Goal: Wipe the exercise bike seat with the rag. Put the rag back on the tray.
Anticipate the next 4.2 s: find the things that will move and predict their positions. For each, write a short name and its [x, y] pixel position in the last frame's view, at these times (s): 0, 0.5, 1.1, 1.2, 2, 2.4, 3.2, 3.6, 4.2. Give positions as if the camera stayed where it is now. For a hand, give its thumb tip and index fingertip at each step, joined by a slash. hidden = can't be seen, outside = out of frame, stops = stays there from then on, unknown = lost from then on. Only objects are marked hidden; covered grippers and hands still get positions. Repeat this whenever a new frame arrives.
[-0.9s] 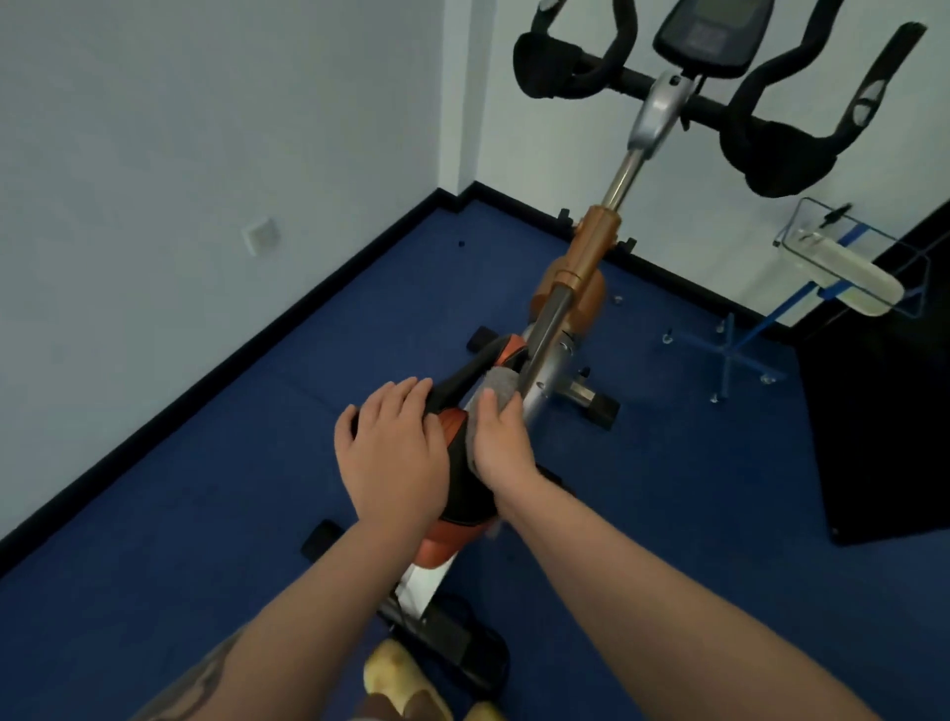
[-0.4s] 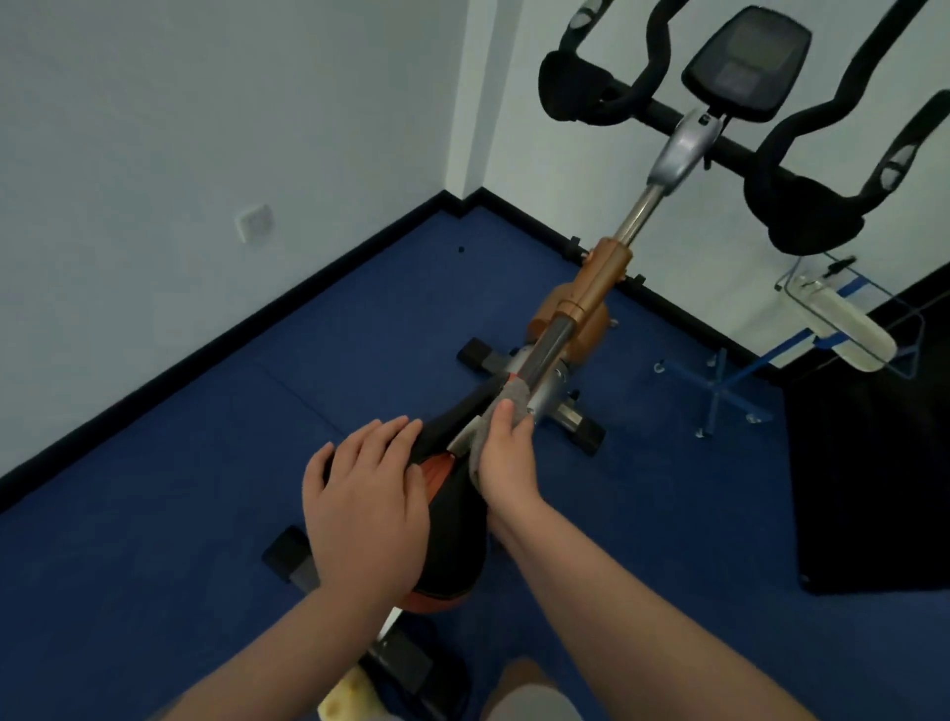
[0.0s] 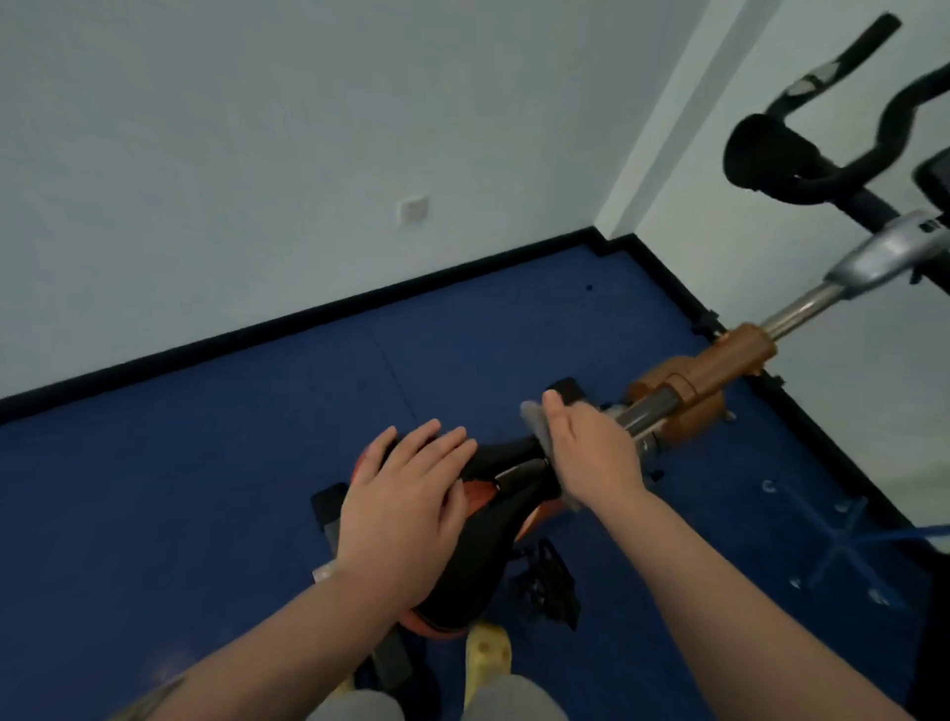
gray rag: [539, 427] [475, 456] [358, 511] [372, 504] [348, 516] [415, 454] [692, 618] outside outside
left hand: [455, 482]/[469, 448] [455, 547]/[446, 492] [459, 553]/[450, 504] [460, 553]/[450, 503] [457, 552]/[450, 503] [461, 554]/[459, 506] [568, 576]/[581, 526] outside outside
right hand: [553, 397]/[555, 414] [422, 420]/[412, 429] [293, 513]/[343, 525] [312, 520]/[347, 520] [325, 549]/[350, 534] [389, 445]/[364, 427] [662, 584]/[659, 513] outside outside

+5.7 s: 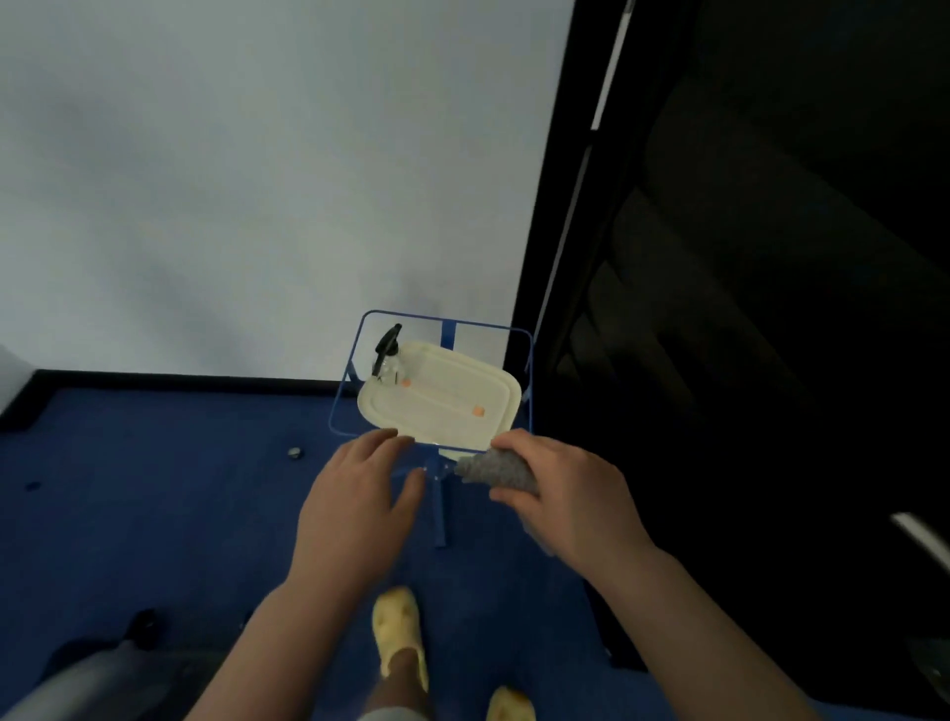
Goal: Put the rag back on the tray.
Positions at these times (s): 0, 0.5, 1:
gray rag: [505, 473] [460, 365] [457, 385]
left hand: [419, 469]/[410, 434] [390, 347]/[392, 334] [407, 376]/[408, 368]
right hand: [486, 493]/[488, 450] [449, 373]/[456, 351] [454, 389]/[458, 377]

